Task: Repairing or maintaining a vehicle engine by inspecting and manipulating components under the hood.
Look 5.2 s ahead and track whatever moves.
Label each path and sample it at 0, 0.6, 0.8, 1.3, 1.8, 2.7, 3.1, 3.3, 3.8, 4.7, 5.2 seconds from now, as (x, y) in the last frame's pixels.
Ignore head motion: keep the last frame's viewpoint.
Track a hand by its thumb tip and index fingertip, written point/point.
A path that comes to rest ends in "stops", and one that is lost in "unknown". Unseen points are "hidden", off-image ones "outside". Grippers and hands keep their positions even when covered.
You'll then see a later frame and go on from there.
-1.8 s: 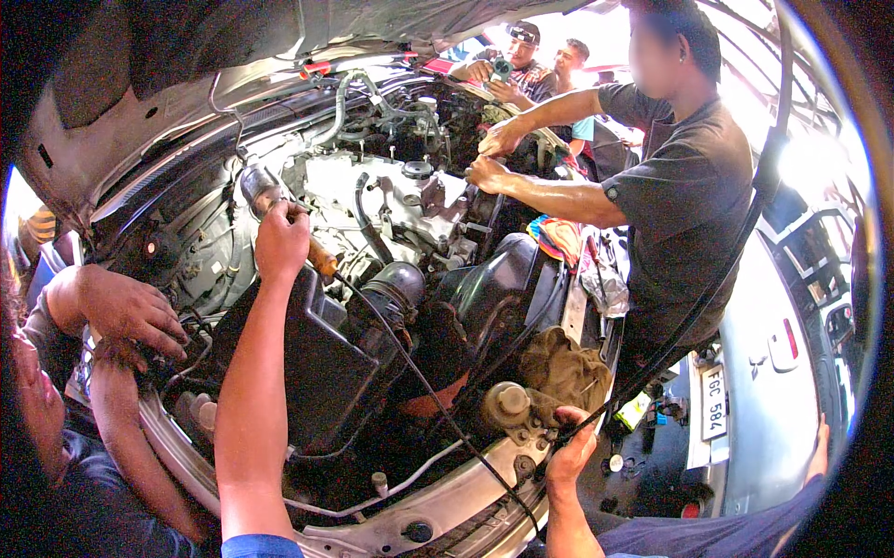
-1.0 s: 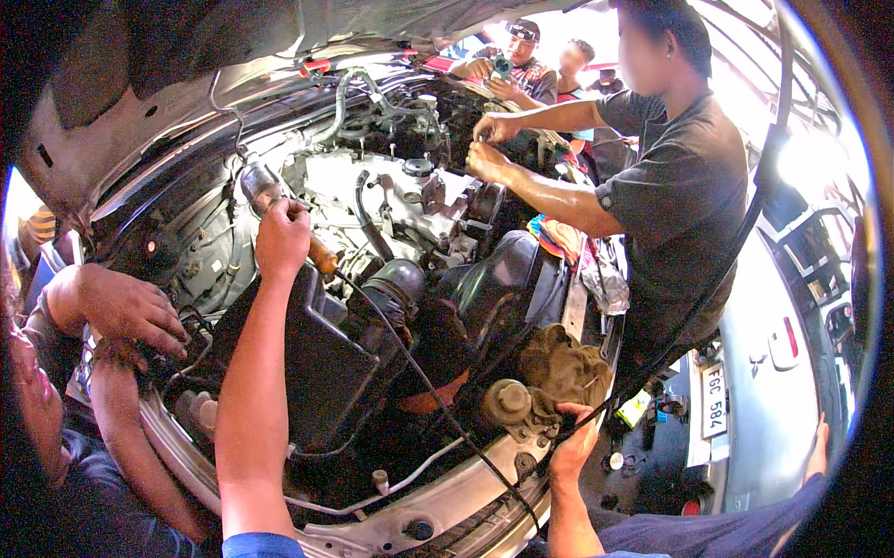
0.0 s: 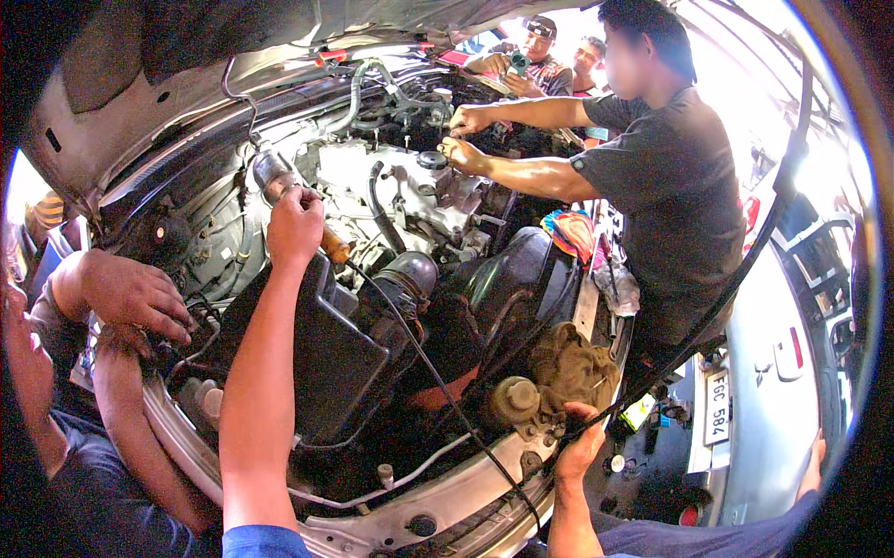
corded work light with orange handle: (298, 205) (297, 205) (298, 204) (297, 205) (298, 204) (298, 205) (297, 206) (298, 205) (275, 195) (277, 194) (291, 202)
left hand: (314, 199)/(312, 199) (316, 200)/(314, 199) (316, 199)/(314, 199) (315, 199)/(314, 199) (316, 199)/(314, 198) (315, 200)/(313, 200) (315, 200)/(314, 198) (315, 199)/(313, 198) (284, 188)/(285, 186) (284, 182)/(284, 179) (303, 203)/(296, 200)
right hand: (601, 417)/(569, 408) (600, 417)/(569, 408) (600, 417)/(569, 408) (599, 415)/(570, 408) (603, 418)/(571, 409) (596, 416)/(569, 409) (596, 416)/(569, 408) (596, 416)/(569, 410) (579, 413)/(560, 408) stops

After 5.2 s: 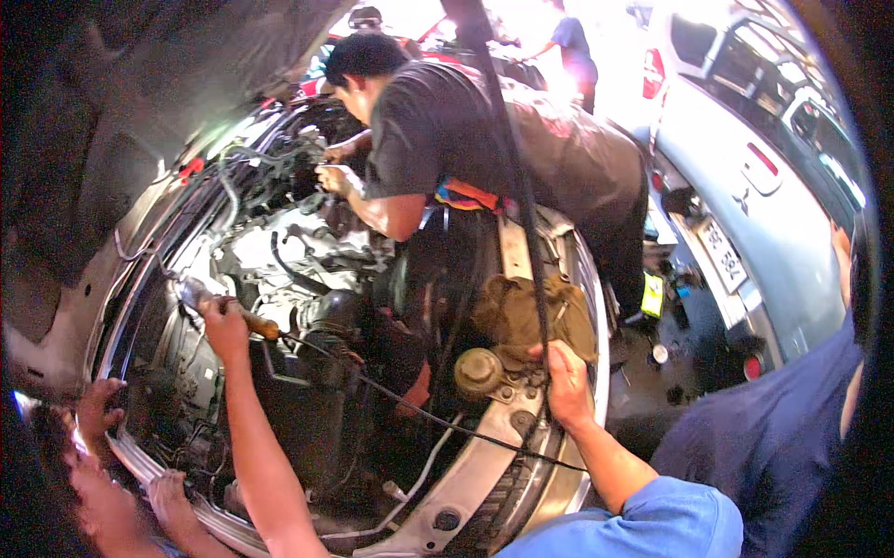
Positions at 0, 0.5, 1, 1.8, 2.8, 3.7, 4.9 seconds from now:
right hand: (551, 348)/(536, 354) (556, 348)/(539, 354) (567, 346)/(546, 350) (566, 343)/(548, 346) (568, 343)/(547, 348) (639, 372)/(629, 327) (334, 494)/(333, 482)

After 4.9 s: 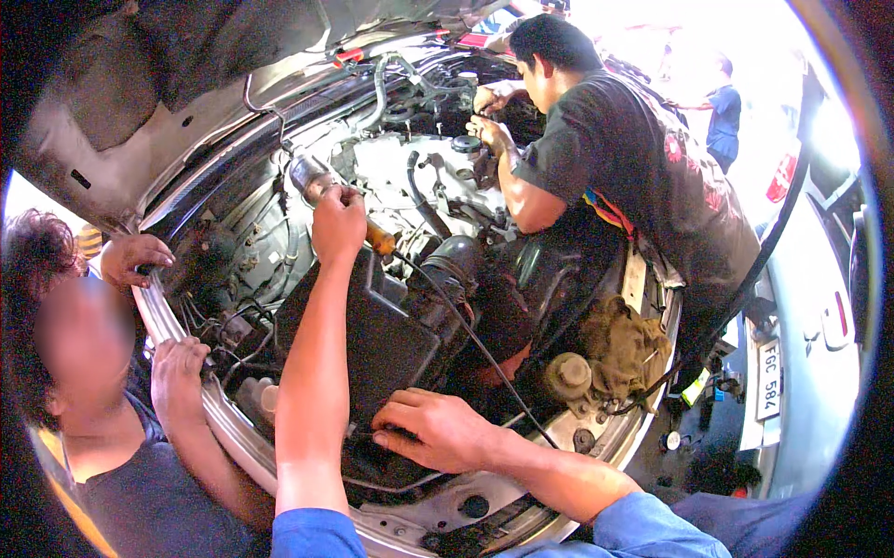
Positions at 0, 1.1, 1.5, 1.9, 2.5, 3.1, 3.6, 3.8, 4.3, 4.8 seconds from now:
right hand: (380, 439)/(382, 425) (379, 420)/(383, 408) (380, 418)/(384, 407) stops

